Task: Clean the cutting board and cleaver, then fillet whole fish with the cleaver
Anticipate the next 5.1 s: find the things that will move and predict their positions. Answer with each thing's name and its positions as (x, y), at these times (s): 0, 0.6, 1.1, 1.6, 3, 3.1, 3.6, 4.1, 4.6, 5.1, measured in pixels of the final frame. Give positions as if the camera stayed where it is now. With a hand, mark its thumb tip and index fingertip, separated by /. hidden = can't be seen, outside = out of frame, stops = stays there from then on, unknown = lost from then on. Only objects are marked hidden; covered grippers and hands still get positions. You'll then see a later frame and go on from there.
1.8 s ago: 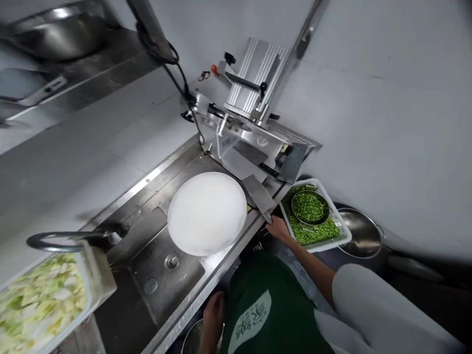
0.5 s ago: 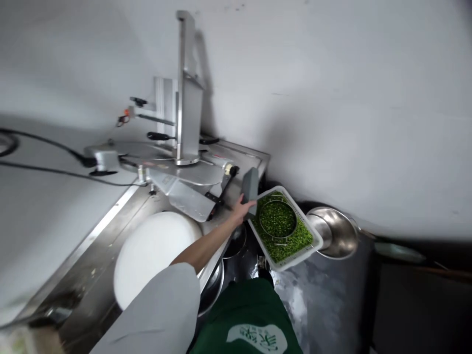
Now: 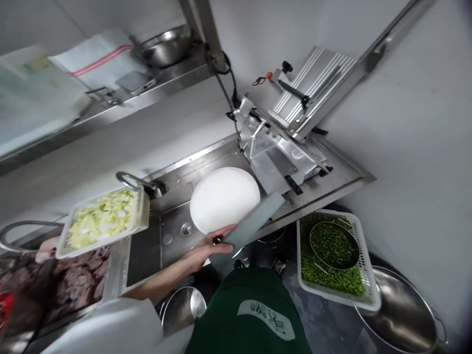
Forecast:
steel cleaver: hidden (245, 249) (212, 216) (216, 226) (223, 218) (221, 190) (222, 208) (222, 223) (222, 220) (224, 191)
gray whetstone: (247, 227) (191, 218) (207, 211) stops
left hand: (232, 247)/(235, 226) (199, 226)/(202, 214) (225, 204)/(225, 192) (231, 203)/(231, 191) (232, 196)/(237, 186) (234, 189)/(236, 179) (236, 195)/(240, 185) (234, 206)/(241, 197) (232, 202)/(239, 197) (234, 192)/(239, 188)

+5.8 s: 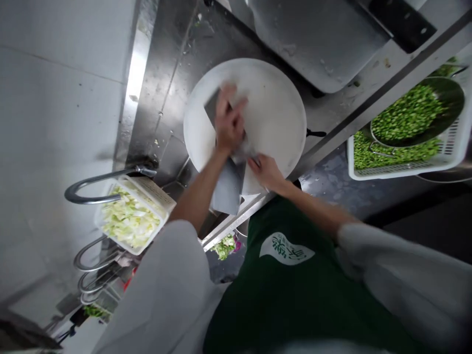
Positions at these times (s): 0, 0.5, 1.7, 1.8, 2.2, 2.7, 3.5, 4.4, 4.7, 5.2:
steel cleaver: (236, 143) (240, 158) (256, 186) (245, 160) (237, 145) (228, 127) (220, 228) (260, 182) (239, 176) (223, 162)
left hand: (250, 136)/(256, 124) (251, 136)/(255, 124) (257, 150)/(264, 145) (256, 143)/(262, 139) (258, 136)/(258, 133) (227, 81)/(229, 81) (218, 244)/(200, 232) (250, 184)/(238, 169) (237, 180)/(223, 167) (228, 168)/(212, 154)
right hand: (254, 173)/(259, 182) (254, 177)/(261, 185) (262, 189)/(271, 196) (258, 181)/(267, 188) (253, 175)/(261, 184) (239, 144)/(245, 152) (308, 227)/(290, 223) (281, 194)/(267, 174) (267, 188)/(252, 169) (256, 173)/(240, 153)

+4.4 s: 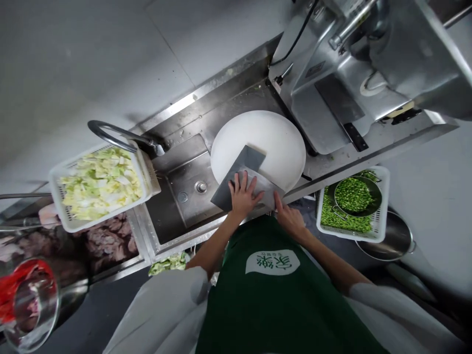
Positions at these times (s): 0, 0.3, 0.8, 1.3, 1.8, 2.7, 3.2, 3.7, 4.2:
steel cleaver: (262, 189) (249, 178) (242, 161) (244, 169) (251, 182) (240, 177) (238, 168) (258, 163) (268, 159)
left hand: (255, 187)/(249, 172) (246, 179)/(239, 166) (244, 167)/(235, 153) (248, 179)/(241, 161) (251, 176)/(247, 158) (247, 184)/(233, 170) (249, 175)/(232, 165) (261, 164)/(243, 156) (267, 169)/(251, 161)
right hand: (274, 204)/(269, 185) (266, 195)/(260, 175) (262, 180)/(257, 160) (258, 196)/(258, 177) (255, 197)/(259, 177) (265, 196)/(255, 175) (268, 183)/(253, 166) (281, 166)/(263, 152) (290, 158)/(268, 151)

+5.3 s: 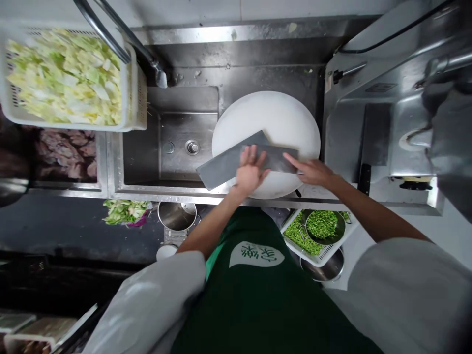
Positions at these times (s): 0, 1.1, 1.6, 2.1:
steel cleaver: (274, 158) (301, 225) (251, 186) (209, 154)
gray whetstone: (231, 161) (227, 85) stops
left hand: (267, 170)/(261, 154) (232, 102)/(234, 74) (200, 85)/(204, 80) unknown
right hand: (296, 175)/(284, 156) (286, 248)/(278, 250) unknown

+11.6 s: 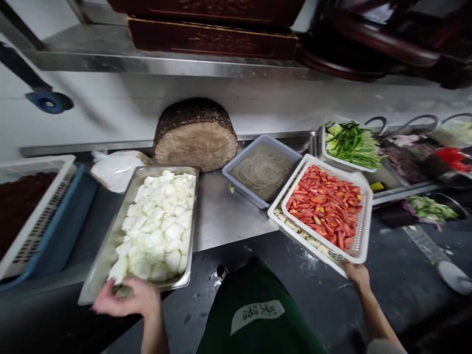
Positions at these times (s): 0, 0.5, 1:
metal tray of white vegetable slices: (147, 231) (164, 225) (164, 225)
stacked white baskets with sliced tomatoes: hidden (324, 211) (334, 229)
left hand: (140, 266)/(126, 267) (281, 204)/(275, 208) (293, 231)/(286, 240)

